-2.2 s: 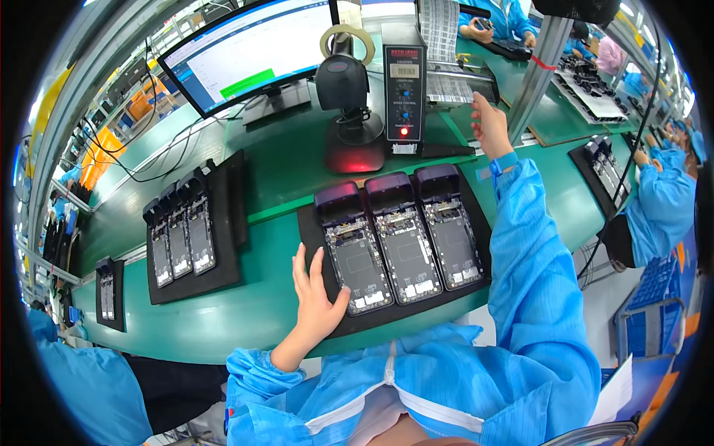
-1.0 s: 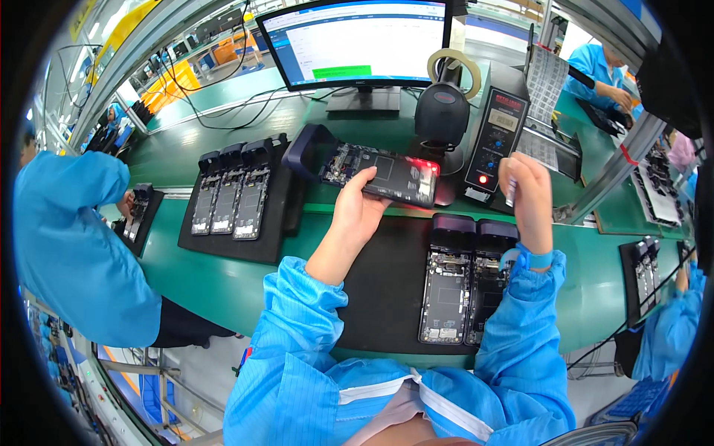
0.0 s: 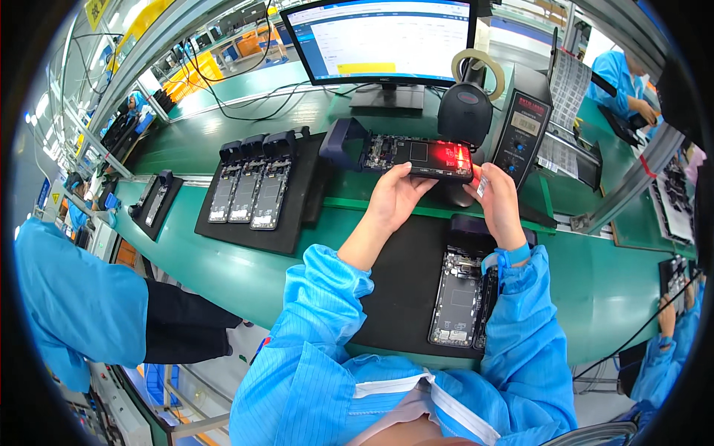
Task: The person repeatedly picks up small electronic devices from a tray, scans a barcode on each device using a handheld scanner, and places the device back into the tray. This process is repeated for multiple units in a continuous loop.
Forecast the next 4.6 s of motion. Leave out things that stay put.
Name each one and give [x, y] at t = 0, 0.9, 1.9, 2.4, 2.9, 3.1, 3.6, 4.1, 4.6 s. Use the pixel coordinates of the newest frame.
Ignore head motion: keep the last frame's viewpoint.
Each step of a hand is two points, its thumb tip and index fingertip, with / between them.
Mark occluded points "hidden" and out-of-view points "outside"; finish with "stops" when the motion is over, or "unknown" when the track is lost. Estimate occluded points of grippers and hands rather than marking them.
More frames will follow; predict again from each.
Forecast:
dark handheld terminal with exposed circuit board: [399, 154] [395, 151] [406, 256] [388, 255] [399, 281] stops
dark handheld terminal with exposed circuit board: [460, 284] [460, 284] [460, 284] [460, 284] [460, 284] [460, 284] [419, 278] [388, 154] [423, 215]
white barcode label: [482, 186] [474, 200] [424, 264] [364, 173] [398, 214] stops
white barcode label: hidden hidden hidden hidden hidden [541, 164] [472, 180] [537, 180] [482, 202]
left hand: [405, 163]/[421, 154] [401, 159]/[417, 152] [411, 268]/[406, 234] [375, 263]/[345, 219] [423, 309]/[419, 258] [445, 290]/[433, 250] [423, 312]/[445, 288] [396, 155]/[404, 151] [430, 248]/[432, 232]
right hand: [484, 165]/[479, 175] [472, 176]/[481, 191] [412, 284]/[440, 232] [530, 173]/[538, 173] [554, 169]/[552, 174] [555, 168]/[550, 173] [491, 166]/[484, 182] [554, 158]/[546, 179] [477, 224]/[485, 180]

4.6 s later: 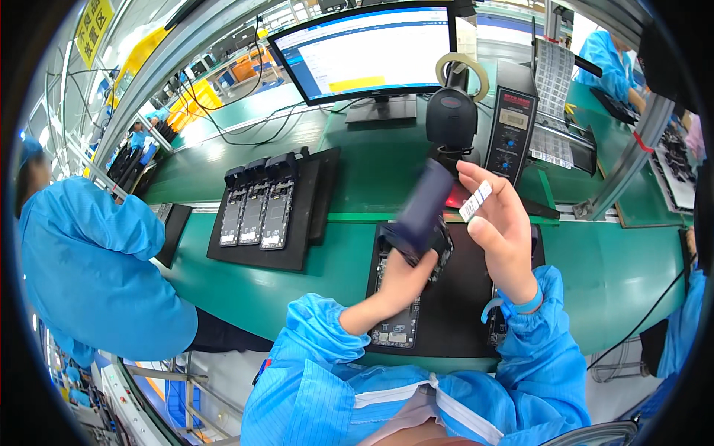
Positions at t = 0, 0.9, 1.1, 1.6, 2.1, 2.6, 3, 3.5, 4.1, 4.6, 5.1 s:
dark handheld terminal with exposed circuit board: [422, 220] [429, 246] [452, 290] [450, 296] stops
dark handheld terminal with exposed circuit board: [496, 301] [496, 301] [496, 301] [496, 301] [474, 294] [474, 285] [417, 215] [389, 175] [481, 248] [470, 256] [459, 257]
white barcode label: [475, 201] [424, 224] [456, 219] stops
white barcode label: hidden hidden hidden hidden hidden [551, 160] [467, 156] [524, 180] [500, 284] [498, 283] [463, 268]
left hand: [432, 251]/[433, 235] [438, 280]/[438, 256] [440, 303]/[435, 263] [442, 311]/[442, 258] [484, 327]/[490, 307] [478, 312]/[487, 291] [423, 226]/[437, 212] [398, 175]/[409, 170] [475, 270]/[477, 217] [458, 272]/[471, 224] [467, 290]/[475, 237]
right hand: [466, 222]/[472, 179] [503, 172]/[501, 166] [517, 195]/[522, 196] [486, 210]/[489, 205] [518, 166]/[522, 179] [563, 160]/[557, 172] [478, 163]/[469, 163] [538, 164]/[529, 174] [500, 328]/[514, 273] [472, 304]/[498, 266] [459, 316]/[455, 253]

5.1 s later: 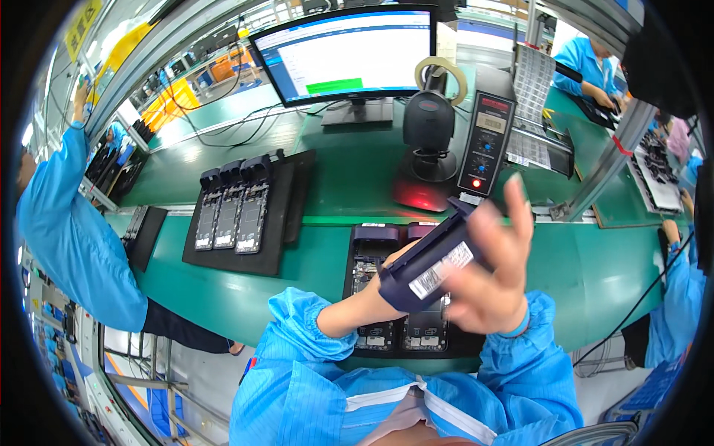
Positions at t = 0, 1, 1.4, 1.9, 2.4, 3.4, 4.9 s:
dark handheld terminal with exposed circuit board: [437, 260] [484, 267] [478, 268] stops
black foam tray: [426, 295] [426, 295] [426, 295] [426, 295] [426, 295] [427, 294] [648, 258]
white barcode label: [442, 270] [487, 210] [477, 217] [475, 217] [475, 217] [475, 217] hidden
left hand: [446, 292]/[453, 239] [365, 314]/[359, 282] [365, 314]/[360, 285] [361, 314]/[357, 286] [353, 317]/[349, 293] [329, 298]/[332, 284] [537, 326]/[554, 306]
right hand: [440, 318]/[434, 255] [514, 278]/[524, 254] [507, 287]/[518, 260] [505, 286]/[522, 258] [502, 290]/[518, 263] [508, 279]/[509, 293] [633, 290]/[635, 274]

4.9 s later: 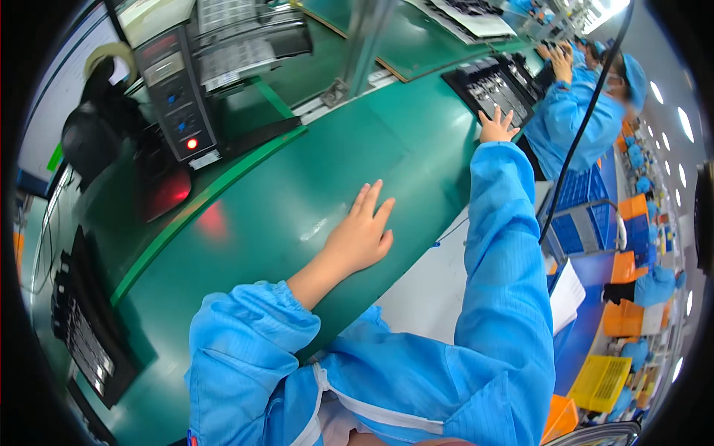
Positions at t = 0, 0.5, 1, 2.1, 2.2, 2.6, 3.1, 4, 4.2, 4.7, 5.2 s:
black foam tray: [95, 340] [95, 340] [105, 308] [233, 290] [235, 279] [221, 297] stops
dark handheld terminal with exposed circuit board: [77, 348] [77, 348] [82, 331] [192, 297] [197, 291] [196, 294] [165, 293] [79, 236] [75, 246] [123, 282] [133, 308]
dark handheld terminal with exposed circuit board: [87, 340] [87, 340] [85, 310] [221, 268] [226, 262] [211, 290] stops
dark handheld terminal with exposed circuit board: [98, 333] [98, 333] [101, 276] [258, 249] [265, 242] [227, 269] stops
white barcode label: hidden hidden hidden hidden hidden hidden [235, 78] [157, 154] [146, 172] [143, 282] [148, 301]
left hand: [388, 232]/[393, 201] [88, 300]/[64, 293] [85, 372]/[89, 375] [195, 354]/[180, 353] [201, 352]/[182, 349] [168, 307]/[156, 285] [184, 314]/[179, 284] [87, 230]/[91, 201] [86, 229]/[93, 204] [165, 291]/[159, 276] [177, 293]/[157, 271]
right hand: [487, 128]/[482, 111] [370, 141]/[370, 139] [159, 309]/[158, 304] [356, 271]/[360, 257] [365, 263]/[371, 248] [260, 81]/[271, 73] [244, 65]/[242, 89] [129, 162]/[137, 156] [124, 213]/[129, 174] [127, 338]/[118, 292] [133, 351]/[122, 312]

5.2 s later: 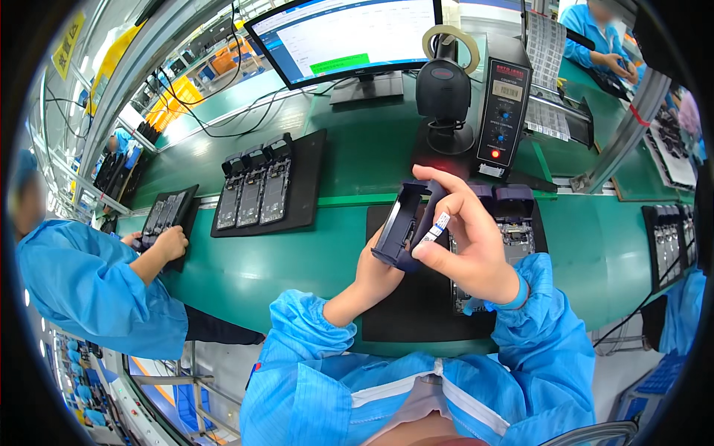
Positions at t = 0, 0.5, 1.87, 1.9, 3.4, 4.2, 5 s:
dark handheld terminal with exposed circuit board: [407, 226] [388, 251] [396, 265] stops
dark handheld terminal with exposed circuit board: [469, 273] [469, 273] [400, 168] [397, 160] [446, 266] stops
dark handheld terminal with exposed circuit board: [517, 232] [517, 232] [517, 232] [517, 232] [517, 232] [497, 258] [400, 182]
white barcode label: [433, 232] [372, 173] hidden hidden [381, 197] stops
white barcode label: hidden hidden [467, 132] [481, 133] [444, 194] [429, 194] [429, 194]
white barcode label: hidden hidden hidden hidden hidden [553, 132] [466, 134]
left hand: [418, 246]/[414, 219] [390, 267]/[355, 221] [401, 175]/[413, 169] [399, 161]/[411, 157] [446, 271]/[449, 250] [492, 283]/[495, 262] [400, 187]/[406, 177]
right hand: [417, 253]/[435, 221] [559, 139]/[547, 138] [489, 136]/[482, 140] [500, 131]/[495, 140] [483, 184]/[493, 181] [563, 135]/[555, 147] [489, 128]/[477, 137]

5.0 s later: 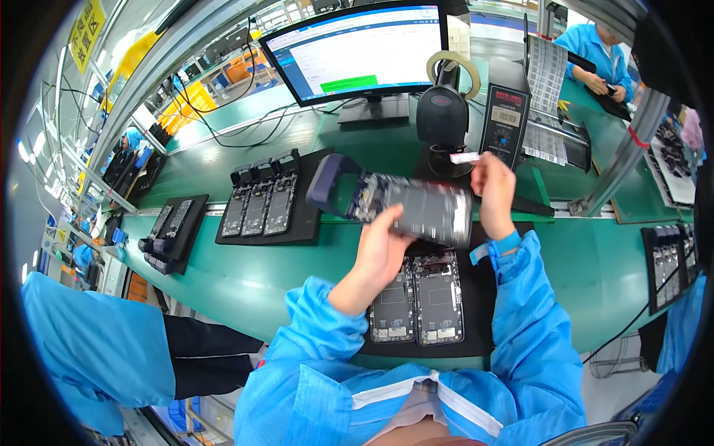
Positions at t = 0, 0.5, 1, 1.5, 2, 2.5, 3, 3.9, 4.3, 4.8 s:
black foam tray: [435, 291] [435, 291] [435, 291] [435, 291] [435, 291] [435, 291] [435, 291] [449, 290] [459, 297] [618, 305]
dark handheld terminal with exposed circuit board: [392, 295] [392, 295] [392, 295] [392, 295] [392, 295] [392, 295] [392, 295] [398, 281] [407, 277] [621, 253]
dark handheld terminal with exposed circuit board: [437, 290] [437, 290] [437, 290] [437, 290] [437, 290] [437, 290] [437, 290] [444, 279] [453, 285] [630, 292]
dark handheld terminal with exposed circuit board: [395, 203] [390, 176] [379, 177] [452, 222] [450, 233] [500, 283] [486, 287] [482, 286] [499, 299] [635, 335]
white barcode label: [380, 217] [380, 217] [380, 217] [380, 217] [380, 217] [380, 217] [380, 217] [393, 216] [424, 209] hidden
white barcode label: [426, 216] [426, 216] [426, 216] [426, 216] [426, 216] [426, 216] [426, 216] [440, 215] [467, 220] hidden
white barcode label: [464, 158] [526, 181] [518, 197] [461, 224] [455, 219] hidden hidden [491, 221] [513, 233] hidden
left hand: [397, 208]/[405, 199] [385, 178]/[395, 173] [373, 176]/[387, 172] [474, 247]/[470, 220] [474, 256]/[470, 230] [386, 272]/[375, 234] [384, 287]/[371, 245] [358, 304]/[371, 289] [382, 302]/[389, 281] [591, 237]/[603, 234]
right hand: [486, 152]/[474, 161] [540, 151]/[526, 171] [523, 175]/[521, 186] [451, 240]/[467, 218] [443, 228]/[448, 201] [538, 218]/[534, 219] [512, 225]/[508, 228] [548, 307]/[558, 294] [536, 308]/[532, 303] [635, 374]/[637, 367]

